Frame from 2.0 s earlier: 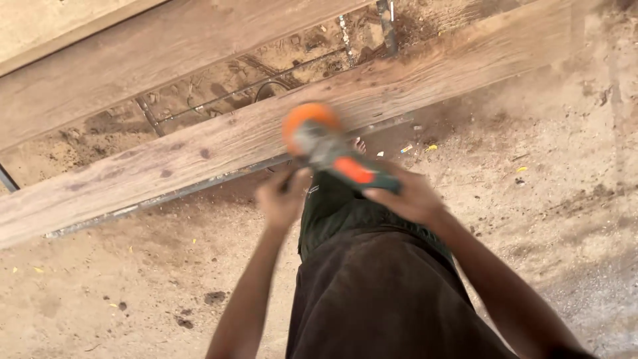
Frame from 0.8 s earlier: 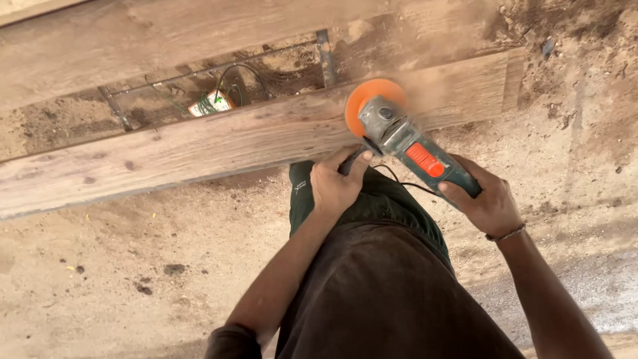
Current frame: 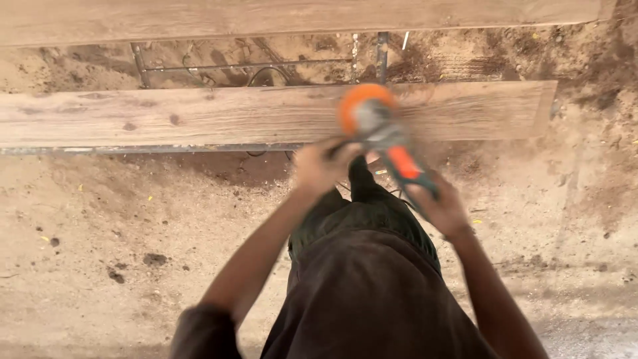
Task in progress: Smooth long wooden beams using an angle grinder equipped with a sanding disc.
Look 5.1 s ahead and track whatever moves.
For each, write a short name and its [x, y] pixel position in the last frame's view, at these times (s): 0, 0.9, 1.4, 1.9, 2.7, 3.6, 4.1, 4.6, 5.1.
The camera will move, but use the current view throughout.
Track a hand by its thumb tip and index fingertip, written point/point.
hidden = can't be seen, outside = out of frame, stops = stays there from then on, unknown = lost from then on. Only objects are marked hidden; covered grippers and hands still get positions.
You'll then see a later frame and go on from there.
angle grinder with orange disc: [387, 143] [433, 171] [484, 176] [396, 178] [415, 175] [327, 192] [414, 182] [414, 172] [418, 180]
left hand: [359, 151]/[353, 144] [401, 173]/[390, 163] [452, 168]/[442, 166] [367, 181]/[361, 175] [386, 180]/[376, 172] [294, 191]/[289, 182] [390, 170]/[379, 163] [392, 159]/[380, 155] [404, 166]/[387, 162]
right hand: [414, 192]/[417, 182] [453, 216]/[462, 202] [492, 220]/[492, 215] [424, 219]/[432, 209] [434, 220]/[438, 199] [349, 239]/[360, 212] [415, 227]/[415, 212] [415, 216]/[413, 207] [416, 223]/[416, 210]

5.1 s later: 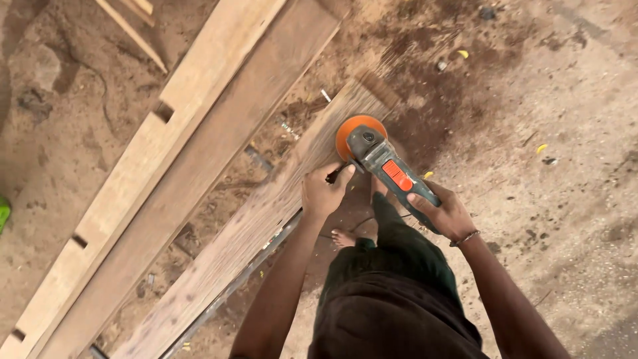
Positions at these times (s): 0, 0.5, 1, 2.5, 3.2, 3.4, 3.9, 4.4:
angle grinder with orange disc: [385, 166] [326, 184] [269, 221] [304, 230] [361, 181] [389, 172] [351, 154] [303, 191]
long knotty wooden beam: [204, 279] [204, 279] [204, 279] [204, 279] [201, 214] [212, 212] [206, 210] [180, 248]
left hand: [351, 167]/[344, 171] [293, 192]/[289, 187] [246, 236]/[242, 229] [268, 243]/[264, 234] [236, 224]/[204, 202] [232, 216]/[209, 195] [199, 224]/[197, 219] [205, 234]/[223, 225]
right hand: [411, 199]/[419, 186] [352, 213]/[357, 199] [295, 246]/[307, 218] [333, 243]/[347, 215] [359, 223]/[362, 194] [388, 211]/[395, 186] [352, 195]/[357, 177] [312, 211]/[321, 202]

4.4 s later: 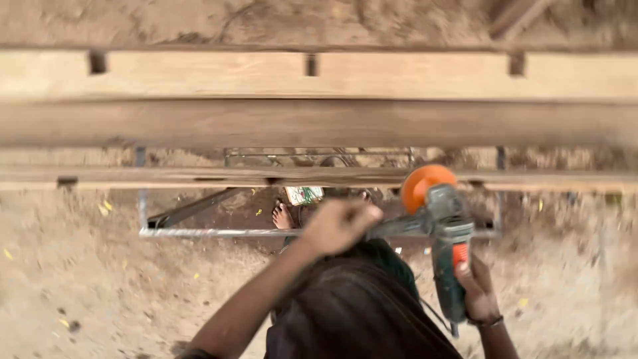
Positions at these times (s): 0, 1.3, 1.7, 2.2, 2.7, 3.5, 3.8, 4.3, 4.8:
angle grinder with orange disc: [446, 234] [277, 202] [353, 213] [273, 209] [147, 202] outside outside [3, 217] outside
left hand: [376, 214]/[372, 212] [241, 211]/[241, 209] [309, 215]/[308, 207] [231, 218]/[230, 210] [108, 213]/[116, 210] outside outside outside outside
right hand: [462, 260]/[445, 251] [295, 224]/[304, 201] [378, 244]/[381, 228] [301, 239]/[306, 225] [161, 224]/[181, 201] outside/[23, 216] outside [14, 231]/[51, 210] outside/[21, 215]

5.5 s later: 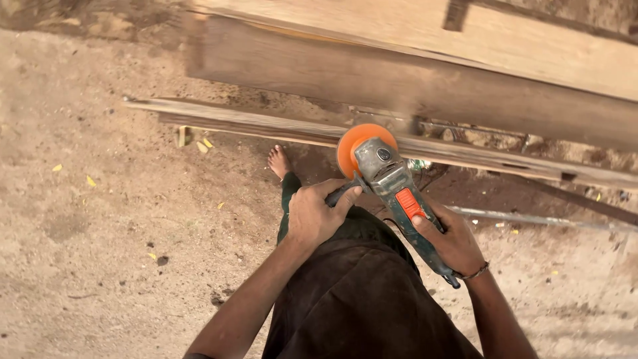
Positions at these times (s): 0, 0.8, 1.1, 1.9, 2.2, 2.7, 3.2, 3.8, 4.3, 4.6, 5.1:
angle grinder with orange disc: [394, 191] [503, 214] [538, 229] [601, 235] [600, 236] [583, 231] outside [605, 221] outside outside outside
left hand: [359, 191]/[348, 186] [482, 211]/[461, 204] [528, 223]/[504, 210] [605, 231]/[578, 222] [605, 232]/[575, 220] [563, 231]/[543, 223] outside/[624, 221] [585, 231]/[568, 222] outside/[622, 232] outside outside
right hand: [414, 219]/[412, 196] [516, 242]/[509, 217] [544, 257]/[532, 234] [602, 261]/[588, 243] [600, 264]/[586, 247] [603, 266]/[587, 237] outside outside/[612, 227] outside outside outside

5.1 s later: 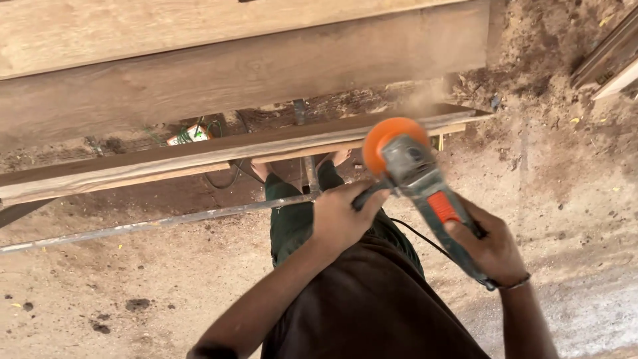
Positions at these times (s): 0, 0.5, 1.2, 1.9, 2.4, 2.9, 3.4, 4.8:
angle grinder with orange disc: [426, 189] [379, 197] [379, 195] [547, 232] [592, 251] outside outside outside
long knotty wooden beam: [60, 182] [60, 182] [60, 182] [60, 182] [60, 182] [61, 140] outside outside
left hand: [387, 193]/[377, 186] [344, 202]/[334, 192] [352, 196]/[341, 186] [491, 216]/[476, 208] [530, 224]/[511, 209] [390, 122]/[365, 63] [358, 114]/[342, 64] [386, 98]/[365, 68]
right hand: [450, 225]/[445, 197] [401, 222]/[399, 189] [415, 220]/[418, 186] [535, 255]/[515, 247] [562, 298]/[519, 261] [540, 164]/[582, 129] [515, 28]/outside [486, 13]/outside

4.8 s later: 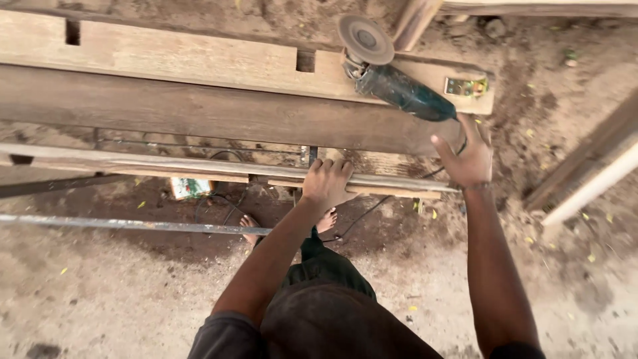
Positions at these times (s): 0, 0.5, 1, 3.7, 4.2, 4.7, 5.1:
long knotty wooden beam: [65, 158] [102, 144] [102, 144] [233, 160] [217, 133] [196, 56] [258, 55]
left hand: [361, 190]/[346, 165] [301, 182]/[279, 160] [87, 193]/[119, 187] unknown
right hand: [433, 142]/[460, 113] [441, 218]/[469, 204] [323, 181]/[333, 141] [393, 247]/[403, 233] [389, 235]/[403, 211] [389, 221]/[392, 201] [386, 228]/[397, 200]

